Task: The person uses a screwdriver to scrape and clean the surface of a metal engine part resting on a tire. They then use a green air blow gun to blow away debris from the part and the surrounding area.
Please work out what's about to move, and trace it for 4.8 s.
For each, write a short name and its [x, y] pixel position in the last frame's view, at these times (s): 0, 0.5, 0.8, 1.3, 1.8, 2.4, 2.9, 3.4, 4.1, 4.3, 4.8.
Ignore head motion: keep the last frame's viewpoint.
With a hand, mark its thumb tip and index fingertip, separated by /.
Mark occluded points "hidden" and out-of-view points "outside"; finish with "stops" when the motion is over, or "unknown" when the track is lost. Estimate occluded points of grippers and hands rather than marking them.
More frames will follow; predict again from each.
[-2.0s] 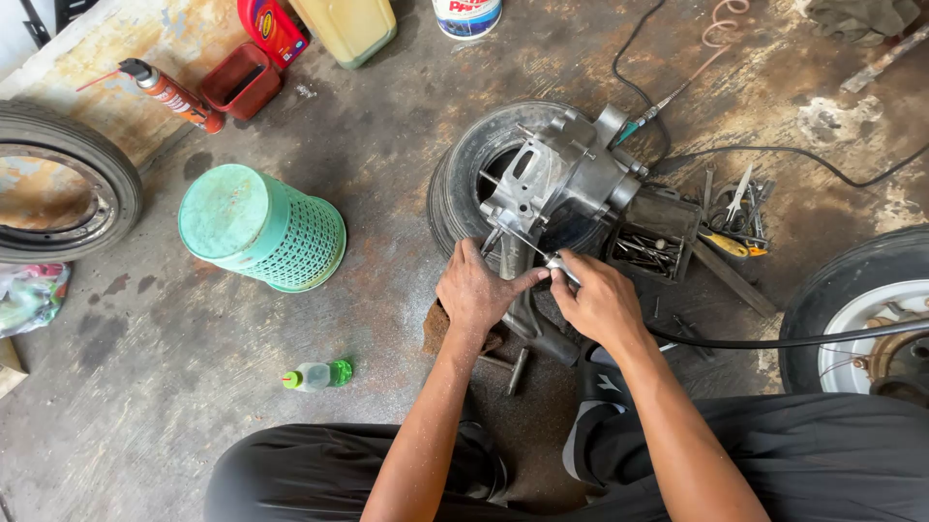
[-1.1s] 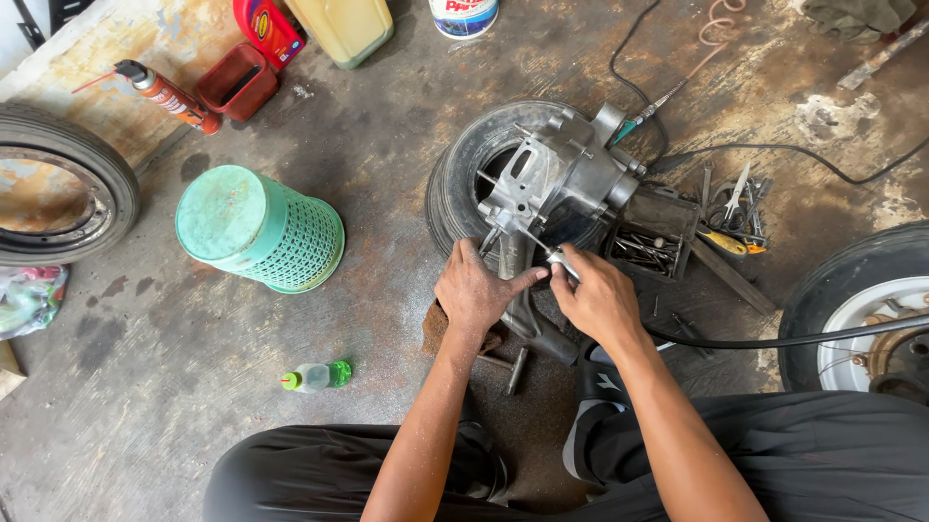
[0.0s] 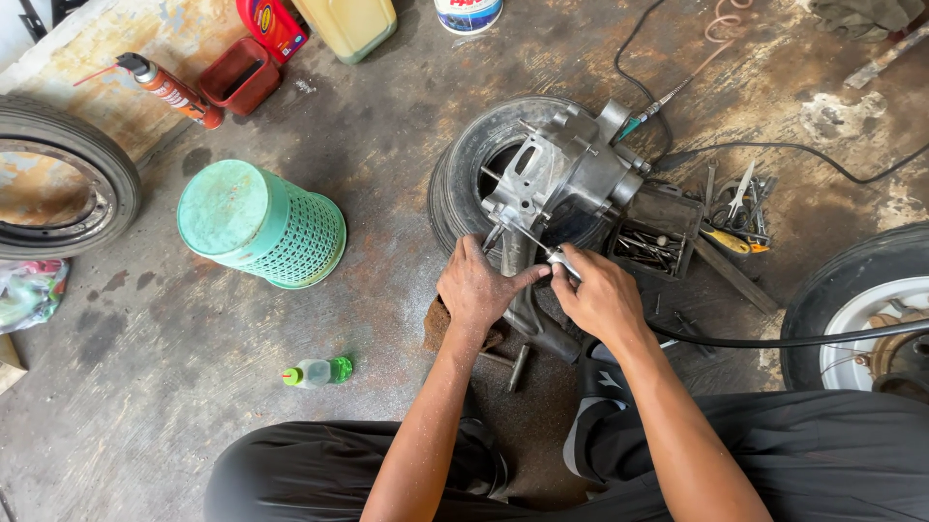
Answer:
silver metal engine crankcase: [552, 186] [551, 184] [552, 183] [550, 186] [551, 184] [545, 197] [540, 192] [526, 190] [523, 173] [534, 168] [565, 168]
silver rotary grinder handpiece with black cable: [563, 262] [562, 266] [565, 261] [565, 265] [565, 265] [610, 264] [614, 232] [572, 196] [584, 178] [616, 182] [694, 172]
left hand: [546, 278]/[483, 248] [543, 276]/[482, 248] [545, 275]/[482, 248] [542, 276]/[481, 247] [541, 274]/[481, 243] [488, 244]/[481, 236] [494, 240]/[476, 248] [487, 244]/[463, 245] [515, 253]/[484, 264] [514, 252]/[483, 262] [540, 246]/[495, 236]
right hand: [557, 271]/[563, 247] [555, 273]/[560, 250] [560, 271]/[565, 247] [558, 273]/[562, 251] [558, 273]/[562, 250] [599, 274]/[610, 254] [599, 245]/[606, 206] [573, 212]/[557, 153] [582, 195]/[565, 152] [602, 191]/[588, 179] [659, 180]/[665, 149]

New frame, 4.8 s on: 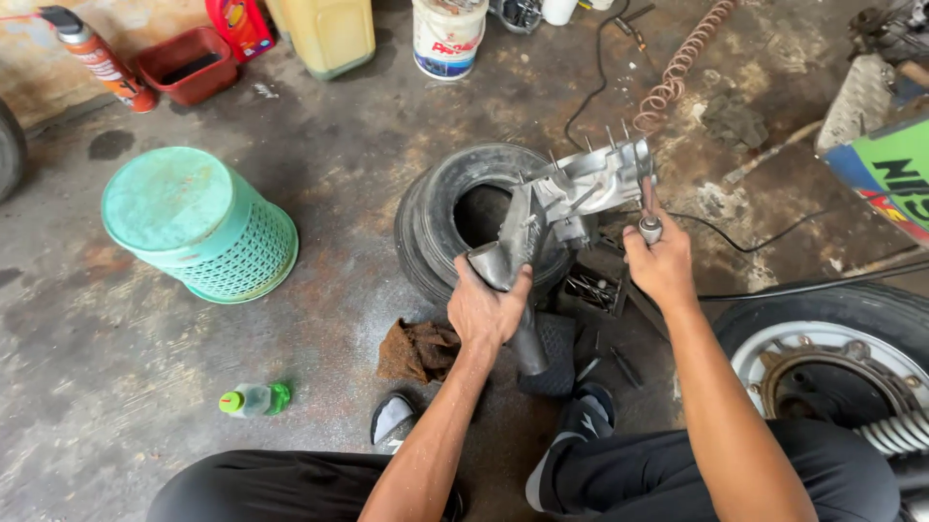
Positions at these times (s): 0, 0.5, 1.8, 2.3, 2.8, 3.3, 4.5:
silver metal engine crankcase: [552, 207] [563, 198] [529, 222] [525, 221] [527, 222] [525, 222] [493, 241]
silver rotary grinder handpiece with black cable: [650, 226] [657, 229] [597, 203] [591, 200] [592, 204] [594, 206] [538, 197]
left hand: [528, 270]/[477, 260] [527, 257]/[483, 251] [464, 237]/[440, 247] [463, 246]/[435, 252] [462, 248]/[441, 252] [462, 249]/[442, 253] [461, 288]/[451, 299]
right hand: [625, 228]/[627, 206] [643, 233]/[656, 193] [585, 220]/[582, 182] [582, 217]/[581, 171] [584, 221]/[585, 173] [587, 223]/[587, 170] [526, 206]/[525, 180]

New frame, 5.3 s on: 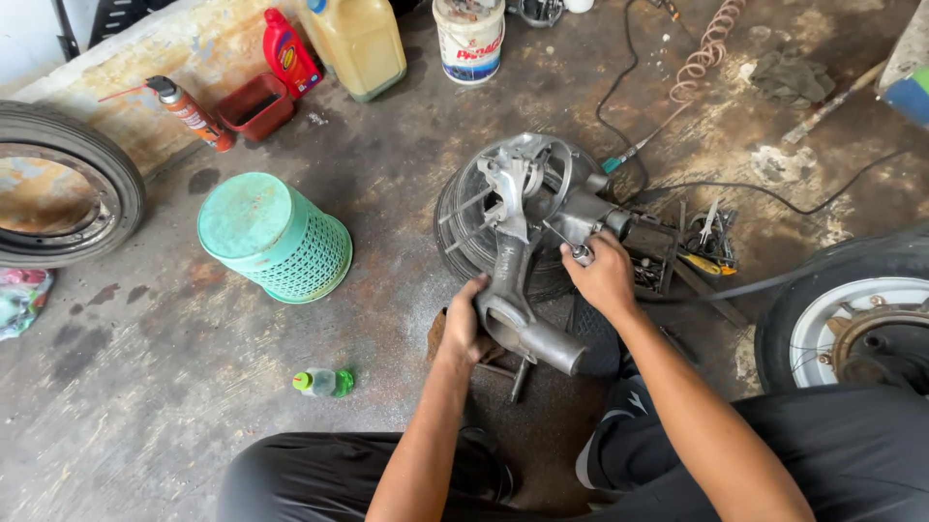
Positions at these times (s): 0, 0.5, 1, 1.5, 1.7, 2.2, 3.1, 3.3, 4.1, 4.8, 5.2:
silver metal engine crankcase: [527, 220] [529, 216] [552, 187] [548, 195] [546, 187] [567, 167] [568, 165] [571, 165] [556, 155] stops
silver rotary grinder handpiece with black cable: [581, 254] [631, 215] [664, 150] [615, 136] [599, 127] [617, 84] [614, 190] [610, 194] [564, 209] stops
left hand: [489, 270]/[496, 285] [492, 274]/[491, 290] [513, 259]/[518, 268] [524, 273]/[538, 279] [521, 278]/[537, 279] [563, 266]/[576, 267] [564, 259]/[579, 259] [561, 250]/[568, 258] [553, 212]/[576, 219] [575, 212]/[589, 224] [571, 210]/[584, 223]
right hand: [563, 250]/[584, 253] [609, 215]/[628, 230] [629, 153]/[655, 161] [591, 142]/[613, 146] [579, 134]/[604, 139] [602, 99]/[628, 65] [611, 195]/[630, 184] [608, 200]/[614, 177] [570, 218]/[564, 207] [582, 221]/[576, 206] [583, 219]/[577, 204]

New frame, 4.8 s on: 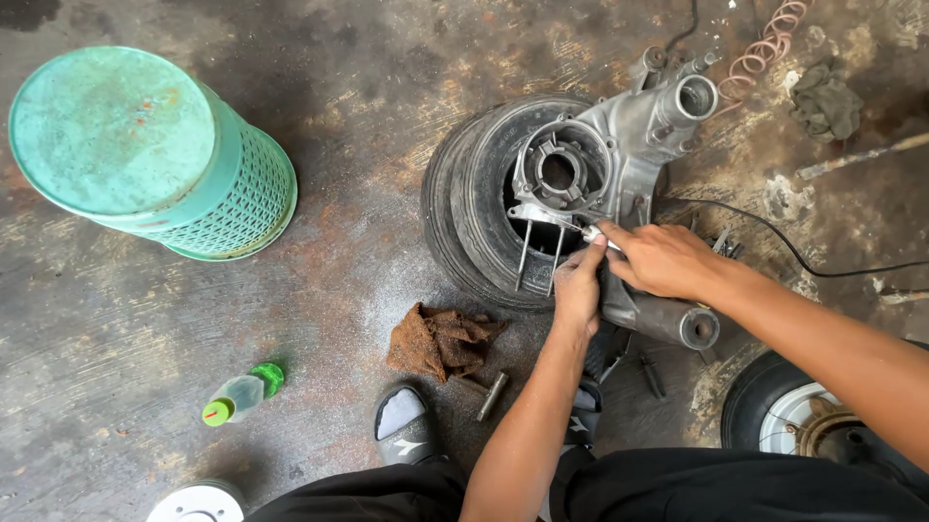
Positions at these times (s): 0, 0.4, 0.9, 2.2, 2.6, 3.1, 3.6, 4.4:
left hand: [602, 238]/[607, 254] [602, 237]/[607, 255] [592, 234]/[600, 254] [564, 243]/[569, 257] [519, 247]/[499, 242] [509, 254]/[494, 246] stops

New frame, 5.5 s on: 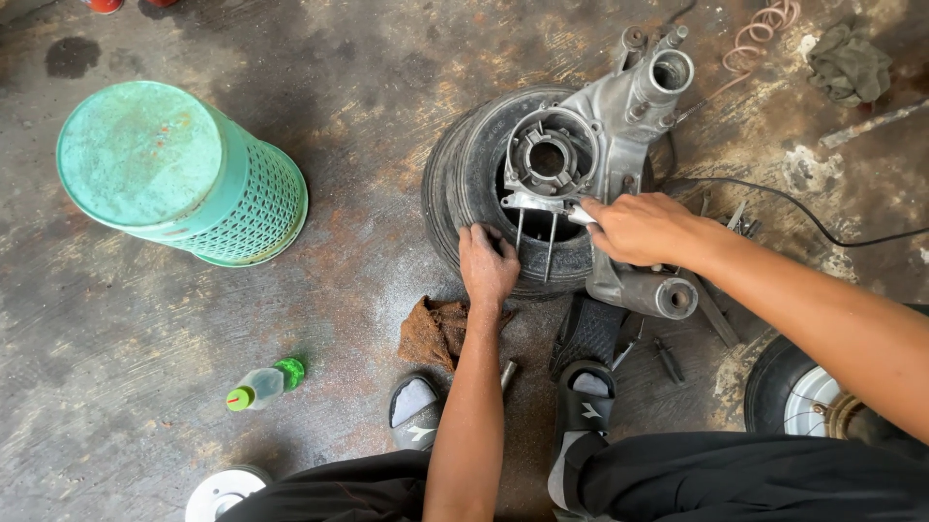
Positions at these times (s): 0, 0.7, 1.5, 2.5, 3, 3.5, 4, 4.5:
silver metal engine crankcase: [610, 146] [610, 146] [588, 157] [517, 183] [502, 174] [504, 181] [488, 158] [519, 208]
silver rotary grinder handpiece with black cable: [582, 215] [651, 214] [688, 276] [702, 175] [653, 232] [601, 299] [609, 320] [588, 322]
left hand: [504, 246]/[493, 240] [509, 170]/[489, 172] [483, 145]/[474, 148] [443, 255]/[422, 263] [448, 208]/[384, 196] [505, 177]/[535, 143] [494, 131]/[496, 120] [511, 167]/[517, 161]
right hand: [598, 230]/[590, 207] [665, 227]/[674, 233] [639, 304]/[688, 284] [696, 205]/[715, 180] [654, 252]/[680, 214] [598, 311]/[607, 307] [607, 336]/[604, 318] [583, 336]/[587, 320]

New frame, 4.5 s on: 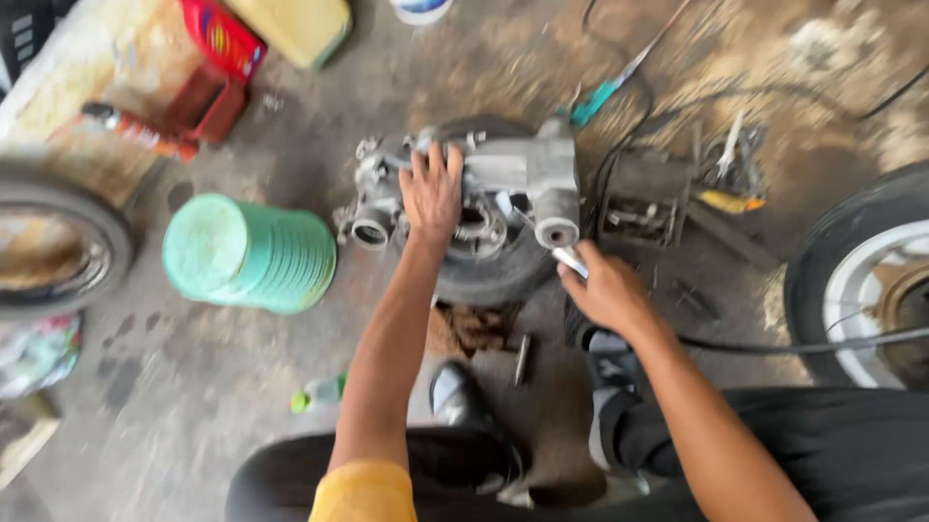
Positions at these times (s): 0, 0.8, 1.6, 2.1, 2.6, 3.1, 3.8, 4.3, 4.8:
silver metal engine crankcase: [464, 186] [463, 180] [466, 182] [463, 172] [479, 162] [486, 169] [491, 166] stops
silver rotary grinder handpiece with black cable: [570, 261] [551, 257] [542, 255] [558, 244] [596, 230] [595, 234] [577, 224] stops
left hand: [445, 157]/[449, 149] [449, 183]/[442, 149] [445, 161]/[444, 151] [445, 158]/[439, 147] [481, 200]/[434, 153] [488, 199]/[439, 146] stops
right hand: [564, 275]/[575, 260] [552, 269]/[557, 253] [543, 265]/[549, 248] [557, 259]/[563, 239] [598, 246]/[606, 221] [594, 248]/[601, 222] [576, 238]/[586, 215] [574, 240]/[585, 222] [573, 239]/[588, 222]

